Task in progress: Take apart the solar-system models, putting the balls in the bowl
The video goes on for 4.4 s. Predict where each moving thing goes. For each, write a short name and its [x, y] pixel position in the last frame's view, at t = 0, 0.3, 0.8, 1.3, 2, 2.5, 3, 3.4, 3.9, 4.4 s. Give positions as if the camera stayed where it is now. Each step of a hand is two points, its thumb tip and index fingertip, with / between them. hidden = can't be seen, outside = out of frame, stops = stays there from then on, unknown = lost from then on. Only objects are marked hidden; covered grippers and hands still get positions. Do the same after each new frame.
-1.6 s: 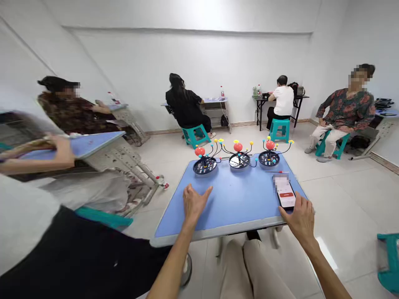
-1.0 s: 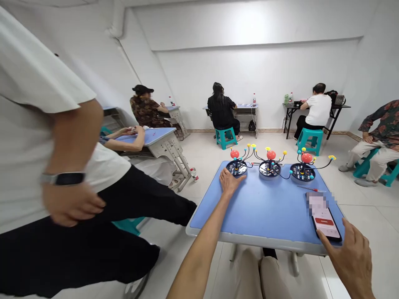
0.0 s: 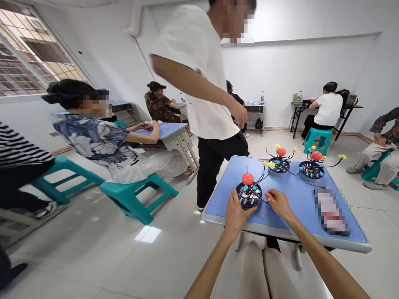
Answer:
black solar-system model base with wire arms: [249, 195] [248, 201] [242, 202] [242, 201] [242, 201] [242, 197] [241, 198] [242, 197] [243, 198] [243, 193]
red sun ball: [247, 179] [248, 184] [241, 184] [240, 184] [240, 184] [238, 182] [236, 183] [231, 184] [237, 182] [242, 176]
yellow ringed planet: [271, 164] [271, 168] [264, 167] [263, 167] [264, 167] [265, 164] [264, 165] [258, 160] [259, 163] [265, 157]
yellow planet ball: [265, 164] [264, 167] [257, 166] [257, 166] [258, 166] [258, 163] [257, 164] [252, 161] [252, 163] [257, 156]
teal planet ball: hidden hidden hidden hidden hidden [253, 175] [250, 175] [247, 173] [252, 173] [258, 168]
small orange-yellow planet ball: hidden hidden hidden hidden hidden [238, 167] [237, 167] [232, 167] [231, 169] [232, 161]
left hand: [254, 207]/[236, 187] [255, 213]/[235, 193] [250, 212]/[229, 192] [250, 212]/[230, 191] [251, 209]/[227, 191] stops
right hand: [266, 193]/[266, 200] [260, 195]/[263, 201] [256, 193]/[256, 198] [256, 193]/[255, 198] [256, 193]/[255, 196] [253, 192]/[254, 196] [254, 197]/[253, 200] [254, 196]/[254, 204] [255, 197]/[256, 205] [258, 193]/[259, 201]

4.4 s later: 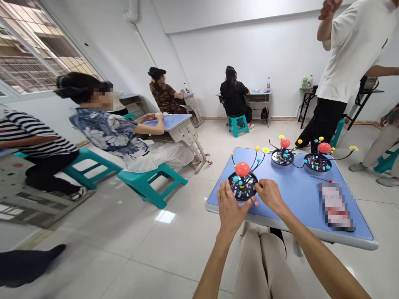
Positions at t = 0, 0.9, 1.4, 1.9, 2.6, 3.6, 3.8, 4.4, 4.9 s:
black solar-system model base with wire arms: [243, 186] [279, 207] [276, 198] [275, 198] [272, 196] [276, 195] stops
red sun ball: [242, 169] [279, 189] [278, 182] [277, 181] [274, 180] [277, 180] [277, 179] [277, 180] [279, 172]
yellow ringed planet: [266, 149] [301, 170] [299, 166] stops
yellow planet ball: [257, 149] [292, 168] [290, 164] stops
small orange-yellow planet ball: [232, 153] [266, 171] hidden hidden hidden hidden hidden hidden hidden
left hand: [253, 197]/[228, 179] [288, 218]/[265, 196] [284, 213]/[265, 192] [280, 211]/[265, 193] [275, 205]/[266, 189] [271, 206]/[272, 190] [273, 198]/[272, 188] [274, 192]/[276, 189] [274, 192]/[275, 190]
right hand: [259, 185]/[260, 194] [295, 206]/[295, 216] [289, 202]/[291, 212] [286, 195]/[288, 207] [280, 185]/[279, 173] [277, 185]/[271, 179] [276, 184]/[271, 178] [280, 185]/[270, 181] [282, 177]/[269, 168]

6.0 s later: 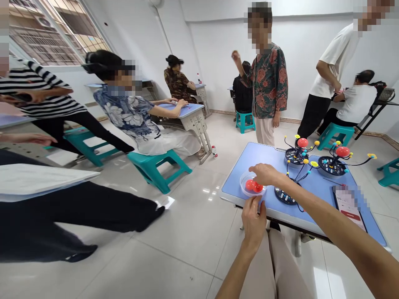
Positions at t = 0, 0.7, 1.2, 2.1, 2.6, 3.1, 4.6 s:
black solar-system model base with wire arms: [287, 193] [291, 189] [288, 189] [276, 191] stops
left hand: [261, 202]/[263, 195] [285, 197]/[288, 193] [287, 191]/[288, 189] [289, 167]/[291, 169] [271, 173]/[270, 170] [256, 184]/[249, 170] [310, 181]/[312, 182]
right hand: [257, 179]/[250, 173] [303, 176]/[299, 180] [299, 184]/[291, 178] [316, 176]/[310, 172] [301, 175]/[301, 181] [297, 179]/[296, 183] [317, 167]/[314, 168]

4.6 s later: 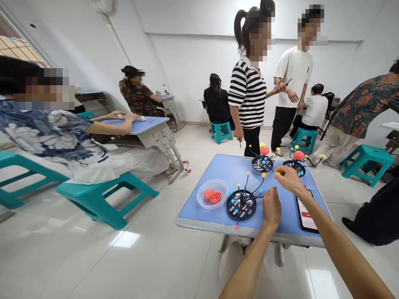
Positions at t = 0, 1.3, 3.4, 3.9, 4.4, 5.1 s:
yellow ringed planet: [277, 174] [218, 191] stops
right hand: [277, 176]/[275, 176] [230, 178]/[231, 179] unknown

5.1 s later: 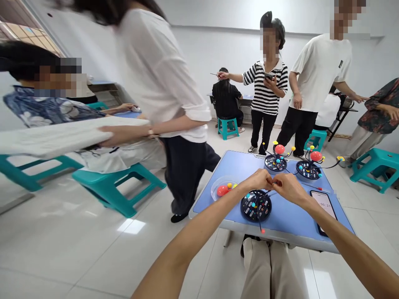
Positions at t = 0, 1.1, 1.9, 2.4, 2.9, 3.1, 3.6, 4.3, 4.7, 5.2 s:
left hand: [271, 188]/[268, 192] [271, 187]/[267, 190] [270, 188]/[269, 185] [218, 187]/[222, 190] [241, 178]/[246, 180] [250, 177]/[255, 174] [256, 177]/[260, 181] [255, 177]/[258, 183] [249, 178]/[251, 183] [212, 205]/[218, 201]
right hand: [277, 185]/[276, 190] [276, 184]/[271, 187] [265, 167]/[262, 171] [229, 179]/[227, 181] [253, 163]/[254, 166] [255, 172]/[259, 173] [260, 174]/[259, 175] [258, 175]/[256, 172] [239, 167]/[238, 171] [221, 185]/[223, 183]

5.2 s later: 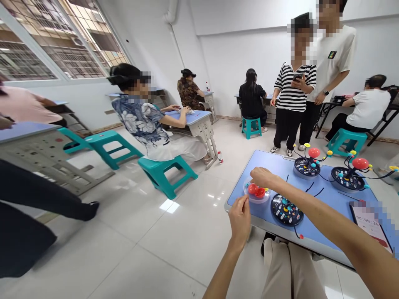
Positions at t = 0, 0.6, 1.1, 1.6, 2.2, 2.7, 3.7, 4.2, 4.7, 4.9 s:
left hand: [247, 200]/[251, 197] [281, 192]/[281, 190] [288, 190]/[290, 193] [287, 190]/[287, 194] [282, 210]/[282, 203] [285, 205]/[289, 205] [282, 203]/[284, 204] [283, 204]/[285, 203] [291, 208]/[289, 199] [289, 206]/[293, 200]
right hand: [253, 182]/[254, 181] [283, 184]/[285, 187] [289, 188]/[287, 191] [281, 178]/[276, 181] [265, 179]/[261, 178] [284, 199]/[290, 206] [272, 182]/[270, 187] [261, 182]/[258, 180] [290, 201]/[292, 205] [290, 202]/[289, 207]

